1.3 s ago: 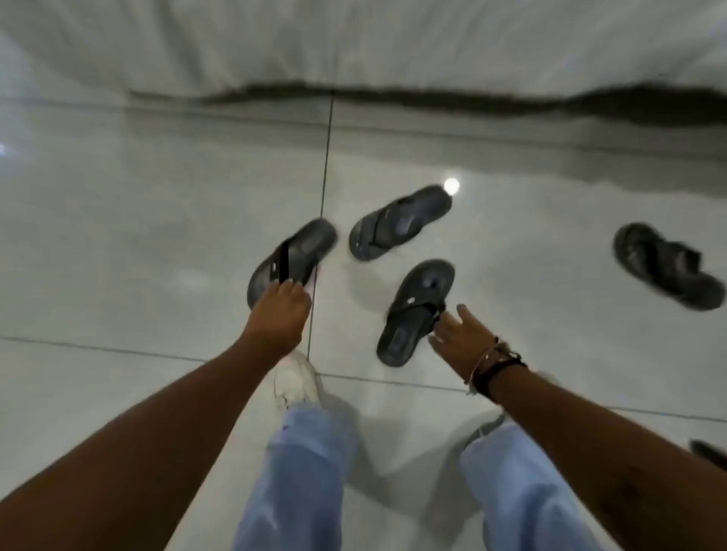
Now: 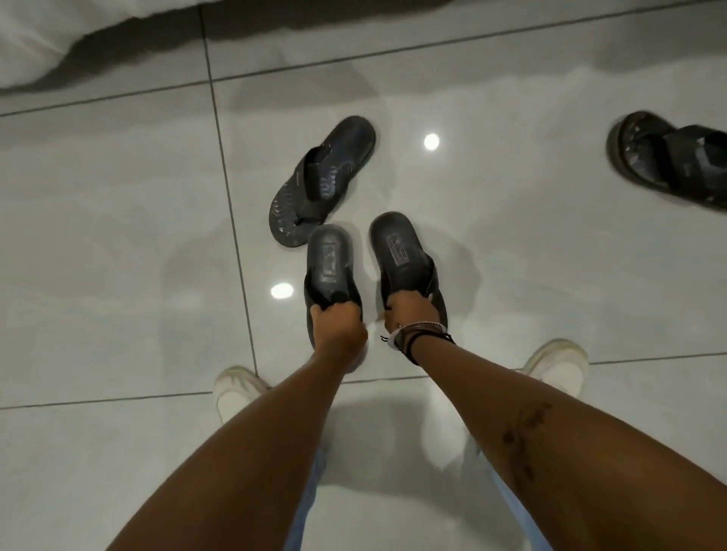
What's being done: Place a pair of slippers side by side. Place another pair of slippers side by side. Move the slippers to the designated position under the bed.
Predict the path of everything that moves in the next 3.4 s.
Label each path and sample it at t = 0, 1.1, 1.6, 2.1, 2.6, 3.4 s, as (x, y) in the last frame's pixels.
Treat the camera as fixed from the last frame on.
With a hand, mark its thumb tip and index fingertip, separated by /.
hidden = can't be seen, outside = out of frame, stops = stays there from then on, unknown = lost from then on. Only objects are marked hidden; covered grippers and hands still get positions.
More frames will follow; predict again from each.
black flip-flop with insole logo: (333, 293) (541, 233) (541, 233) (541, 233) (372, 296) (166, 181)
black flip-flop with insole logo: (407, 276) (457, 288) (457, 288) (457, 288) (414, 301) (244, 180)
black flip-flop with wavy pattern: (323, 182) (325, 169) (494, 176) (506, 249) stops
black flip-flop with wavy pattern: (676, 159) (698, 155) (586, 174) (573, 247) (567, 234) (567, 234)
left hand: (355, 322)/(356, 328) (344, 193)/(346, 201) (513, 210)/(510, 204) (549, 245)/(542, 259) (385, 307)/(365, 311) (223, 184)/(219, 180)
right hand: (390, 315)/(391, 316) (682, 138)/(661, 136) (587, 223)/(581, 213) (595, 280)/(583, 268) (461, 249)/(434, 211) (448, 244)/(424, 193)

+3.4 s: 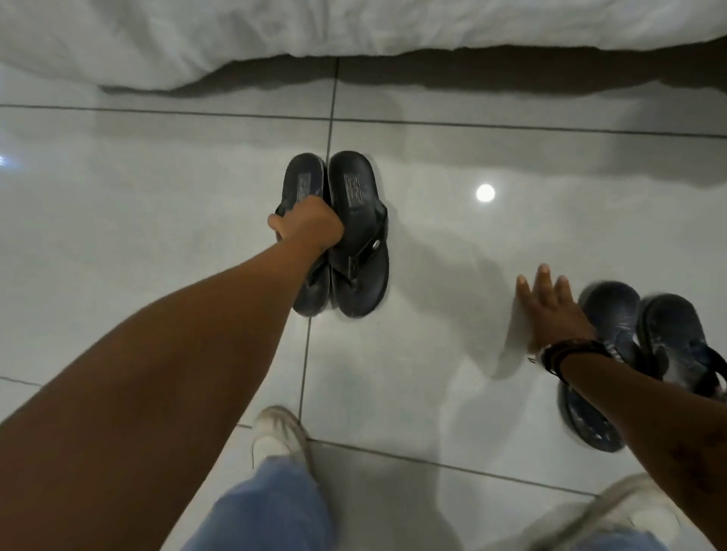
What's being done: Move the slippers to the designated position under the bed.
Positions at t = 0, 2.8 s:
black flip-flop with insole logo: (303, 233) (332, 200)
black flip-flop with insole logo: (358, 233) (378, 207)
black flip-flop with wavy pattern: (604, 358) (678, 221)
black flip-flop with wavy pattern: (684, 354) outside
left hand: (326, 225)/(322, 220) (497, 352)/(474, 278)
right hand: (539, 335)/(524, 275) outside

